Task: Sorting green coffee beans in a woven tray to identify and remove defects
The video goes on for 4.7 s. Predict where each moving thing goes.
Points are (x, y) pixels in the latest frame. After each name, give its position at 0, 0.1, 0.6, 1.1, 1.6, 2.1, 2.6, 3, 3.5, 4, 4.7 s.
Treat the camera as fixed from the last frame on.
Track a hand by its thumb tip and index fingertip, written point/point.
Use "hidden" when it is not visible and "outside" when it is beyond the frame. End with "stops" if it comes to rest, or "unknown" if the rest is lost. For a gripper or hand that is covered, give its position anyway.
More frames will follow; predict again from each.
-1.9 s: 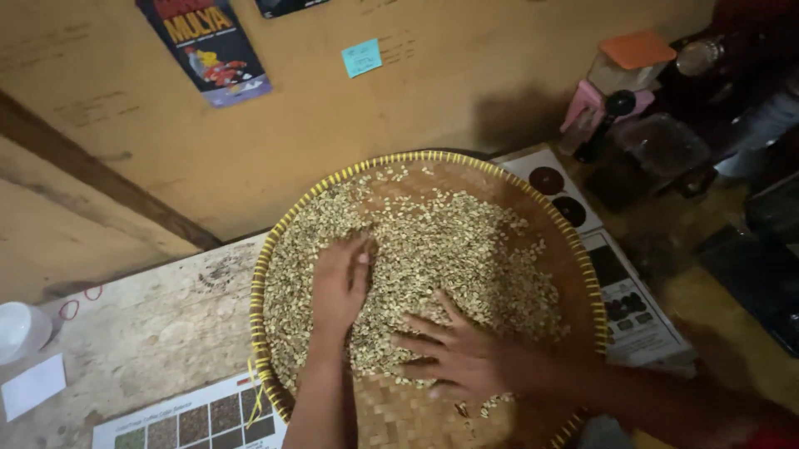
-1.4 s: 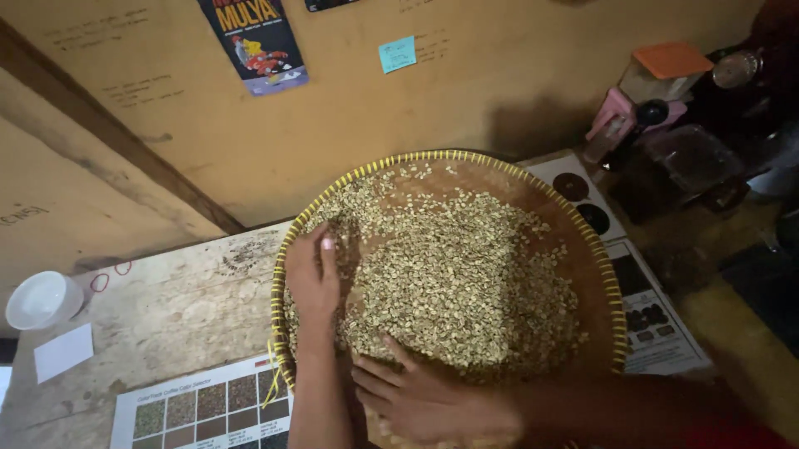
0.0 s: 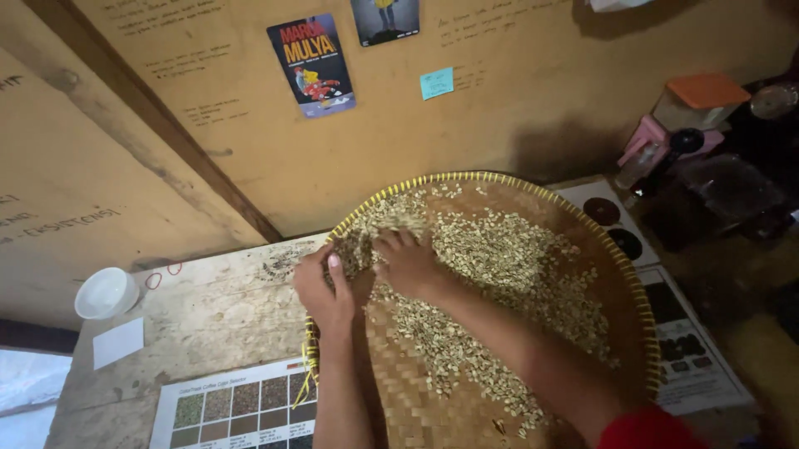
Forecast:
pile of green coffee beans: (474, 284) (474, 288) (462, 293) (464, 293) (460, 291) (457, 284) (447, 288) stops
left hand: (334, 258)/(333, 244) (337, 256)/(336, 241) (482, 294)/(491, 285) (434, 298)/(435, 275) (454, 308)/(468, 289) (425, 273)/(420, 258) (399, 265)/(397, 257) (395, 265)/(394, 260) (396, 269)/(398, 256) (474, 307)/(471, 283) (368, 251)/(372, 243)
right hand: (372, 266)/(375, 242) (404, 263)/(409, 235) (509, 276)/(496, 266) (499, 289)/(487, 280) (509, 278)/(501, 268) (478, 325)/(480, 319) (479, 318)/(477, 311) (475, 325)/(472, 318) (532, 431)/(529, 429) (494, 319)/(485, 319) (452, 313)/(449, 307)

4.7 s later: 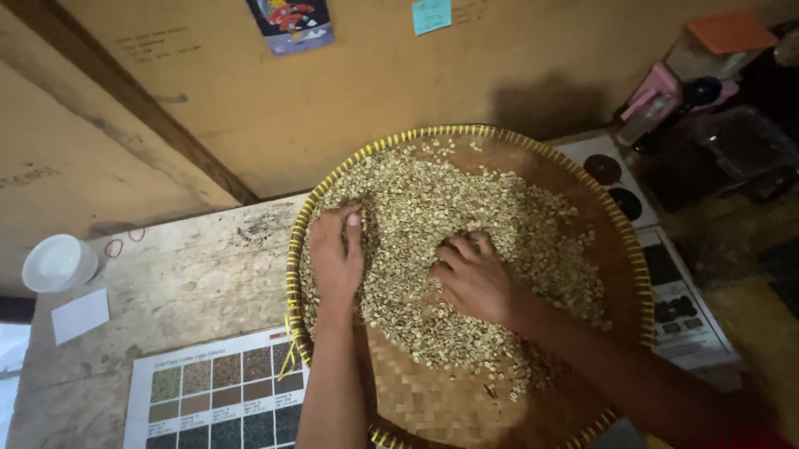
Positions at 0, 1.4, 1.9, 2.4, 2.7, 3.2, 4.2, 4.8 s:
left hand: (353, 218)/(358, 209) (346, 213)/(353, 202) (341, 213)/(346, 202) (340, 215)/(347, 202) (341, 213)/(347, 202) (339, 212)/(347, 201) (334, 210)/(343, 198) (333, 210)/(341, 197)
right hand: (444, 282)/(442, 275) (405, 294)/(400, 299) (392, 315)/(390, 312) (428, 328)/(429, 347) (422, 350)/(415, 347) (415, 326)/(420, 326) (388, 313)/(389, 310) (394, 299)/(405, 307)

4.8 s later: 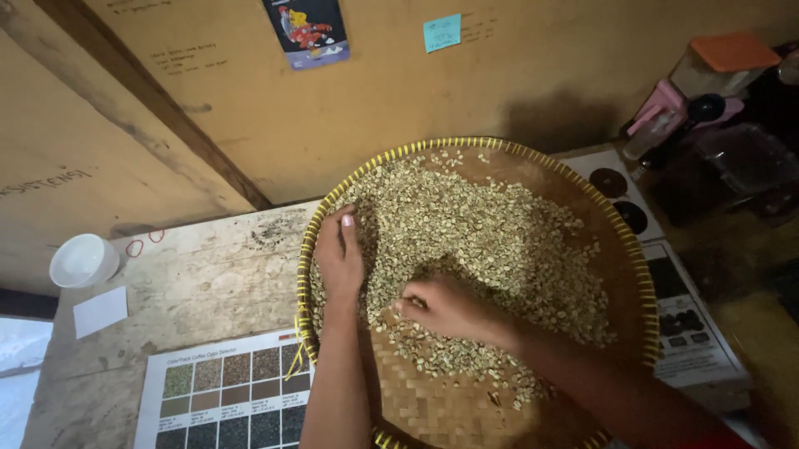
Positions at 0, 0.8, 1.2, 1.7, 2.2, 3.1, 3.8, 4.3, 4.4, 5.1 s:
right hand: (401, 305)/(411, 313) (411, 304)/(399, 304) (411, 302)/(399, 295) (410, 287)/(402, 284) (415, 290)/(410, 289) (412, 303)/(402, 293) (454, 272)/(451, 276) (570, 284)/(568, 301) (657, 248)/(635, 247) (493, 391)/(463, 340)

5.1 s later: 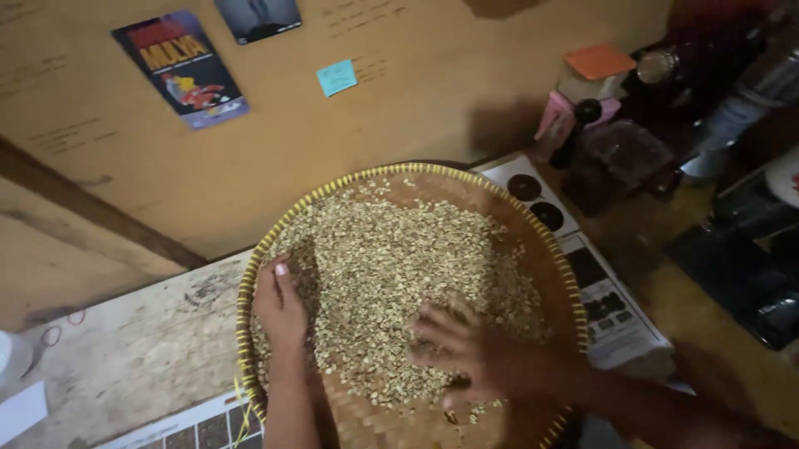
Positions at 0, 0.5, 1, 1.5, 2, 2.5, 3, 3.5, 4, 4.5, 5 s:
pile of green coffee beans: (399, 293) (392, 293) (389, 293) (388, 296) (387, 297) (386, 299) (382, 299) (388, 303) (371, 310) (382, 313) (383, 309)
left hand: (276, 264)/(286, 251) (271, 263)/(284, 250) (334, 260)/(330, 241) (407, 310)/(415, 281) (347, 265)/(345, 256) (356, 269)/(348, 251) (350, 265)/(348, 249) (327, 259)/(325, 244) (317, 254)/(315, 240) (317, 257)/(316, 243) (318, 257)/(318, 246)
right hand: (440, 407)/(406, 362) (382, 295)/(373, 266) (408, 307)/(396, 296) (450, 245)/(455, 225) (442, 278)/(433, 263) (437, 314)/(419, 289) (462, 321)/(457, 281) (391, 235)/(394, 208) (409, 330)/(386, 317) (412, 311)/(393, 289) (411, 319)/(399, 311)

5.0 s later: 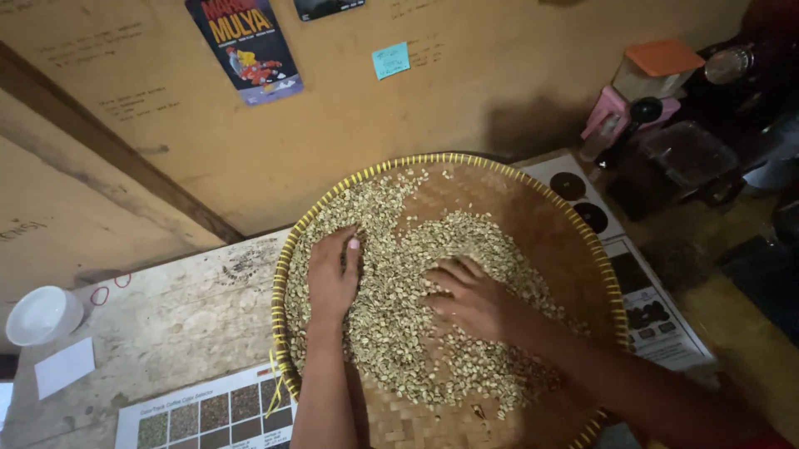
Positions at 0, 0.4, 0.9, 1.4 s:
left hand: (355, 243)/(355, 232) (355, 243)/(358, 230) (426, 275)/(407, 241) (371, 248)/(369, 246)
right hand: (442, 312)/(430, 302) (499, 334)/(483, 345) (480, 283)/(472, 266) (425, 385)/(409, 361)

